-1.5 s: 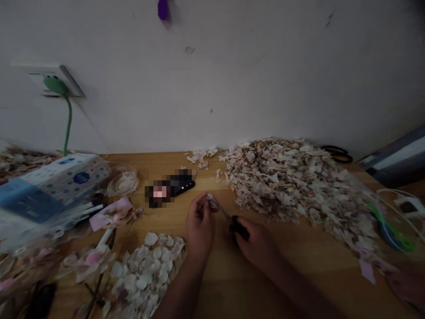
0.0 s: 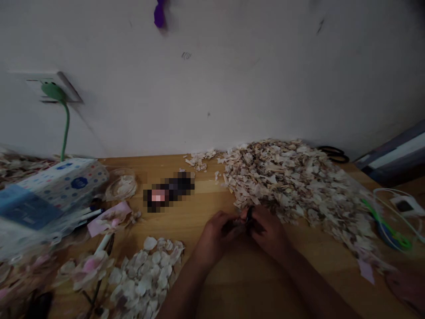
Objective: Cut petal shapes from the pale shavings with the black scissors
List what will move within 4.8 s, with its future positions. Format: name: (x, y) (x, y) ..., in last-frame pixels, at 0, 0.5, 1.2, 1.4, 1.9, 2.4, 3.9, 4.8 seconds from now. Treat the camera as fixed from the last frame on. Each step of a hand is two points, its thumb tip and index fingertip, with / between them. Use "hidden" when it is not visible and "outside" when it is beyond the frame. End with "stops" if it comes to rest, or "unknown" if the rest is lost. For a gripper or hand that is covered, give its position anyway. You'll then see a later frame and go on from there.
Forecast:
black scissors: (248, 219) (245, 219) (250, 221) (248, 222) (232, 224) stops
pale shaving piece: (238, 222) (236, 225) (236, 220) (222, 210) (214, 209) (216, 211) (220, 209) (220, 208)
left hand: (240, 228)/(242, 218) (238, 229)/(237, 219) (236, 223)/(238, 220) (222, 209)/(223, 212) (212, 207)/(210, 207) (215, 207)/(216, 209) stops
right hand: (252, 224)/(242, 219) (249, 229)/(238, 218) (239, 220)/(242, 214) (237, 221)/(241, 215) (229, 234)/(236, 234) (232, 231)/(237, 235) stops

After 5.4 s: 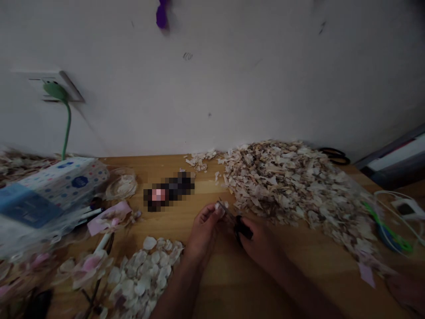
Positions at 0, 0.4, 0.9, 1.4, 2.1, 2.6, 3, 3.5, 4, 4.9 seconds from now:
left hand: (221, 209)/(222, 208) (218, 209)/(219, 211) (221, 210)/(220, 208) (218, 210)/(218, 210) (219, 210)/(221, 214) (220, 211)/(219, 213) (218, 210)/(217, 210) (221, 210)/(220, 211) (218, 209)/(218, 209) (218, 209)/(213, 209)

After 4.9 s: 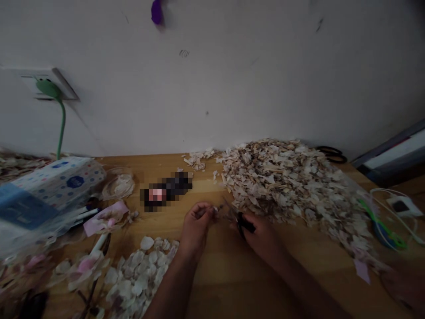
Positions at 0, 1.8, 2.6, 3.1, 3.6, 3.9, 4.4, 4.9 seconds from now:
black scissors: (238, 218) (301, 213) (304, 205) (306, 204) (268, 220) (267, 223) (267, 221) (264, 217)
right hand: (237, 224)/(239, 231) (288, 207)/(278, 206) (308, 198)/(297, 197) (310, 196)/(299, 196) (260, 218)/(263, 214) (264, 219)/(264, 216) (262, 219)/(261, 214) (259, 214)/(260, 210)

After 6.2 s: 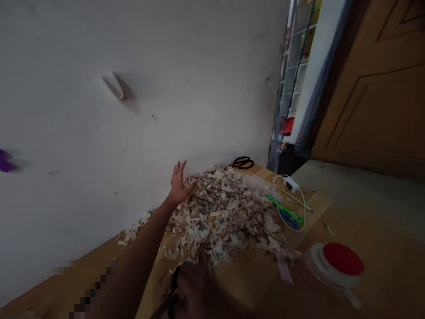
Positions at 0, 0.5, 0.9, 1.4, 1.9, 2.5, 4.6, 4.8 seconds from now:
black scissors: (171, 297) (184, 291) (178, 287) (180, 283) (177, 281) (176, 285) hidden (168, 300)
left hand: (197, 183)/(188, 163) (246, 245)/(258, 227) (210, 190)/(219, 182) (228, 211)/(232, 191) (210, 182)/(210, 169) (199, 174)/(203, 171) outside/(145, 310) outside/(146, 309)
right hand: (160, 308)/(170, 288) (174, 304)/(170, 296) outside/(166, 292) outside/(168, 285) (157, 309)/(171, 281) (160, 304)/(169, 283) unknown

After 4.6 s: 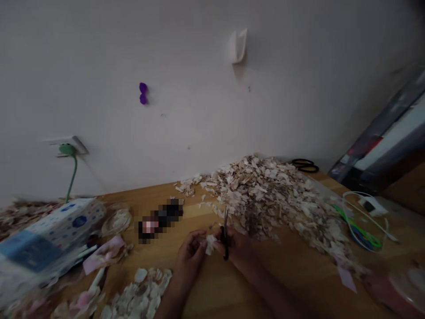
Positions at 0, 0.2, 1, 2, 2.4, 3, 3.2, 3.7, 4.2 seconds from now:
black scissors: hidden (226, 235) hidden (221, 244) (215, 248) (211, 254) stops
pale shaving piece: (211, 243) (210, 244) (206, 246) (195, 241) (190, 238) (192, 239) stops
left hand: (209, 242)/(207, 233) (211, 250)/(207, 233) (212, 250)/(207, 229) (195, 238)/(193, 233) (189, 237)/(186, 229) (189, 240)/(186, 240) (191, 240)/(188, 240) (192, 239)/(190, 237) (194, 240)/(194, 241)

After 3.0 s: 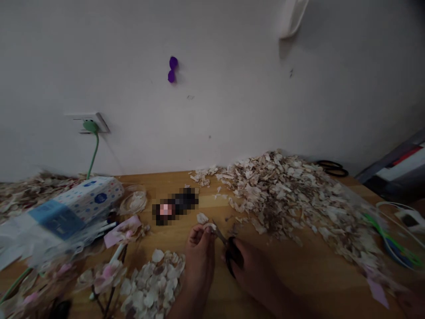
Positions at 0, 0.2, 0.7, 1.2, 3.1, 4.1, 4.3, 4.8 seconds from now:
left hand: (208, 229)/(204, 228) (210, 229)/(206, 229) (211, 228)/(208, 226) (214, 230)/(213, 230) unknown

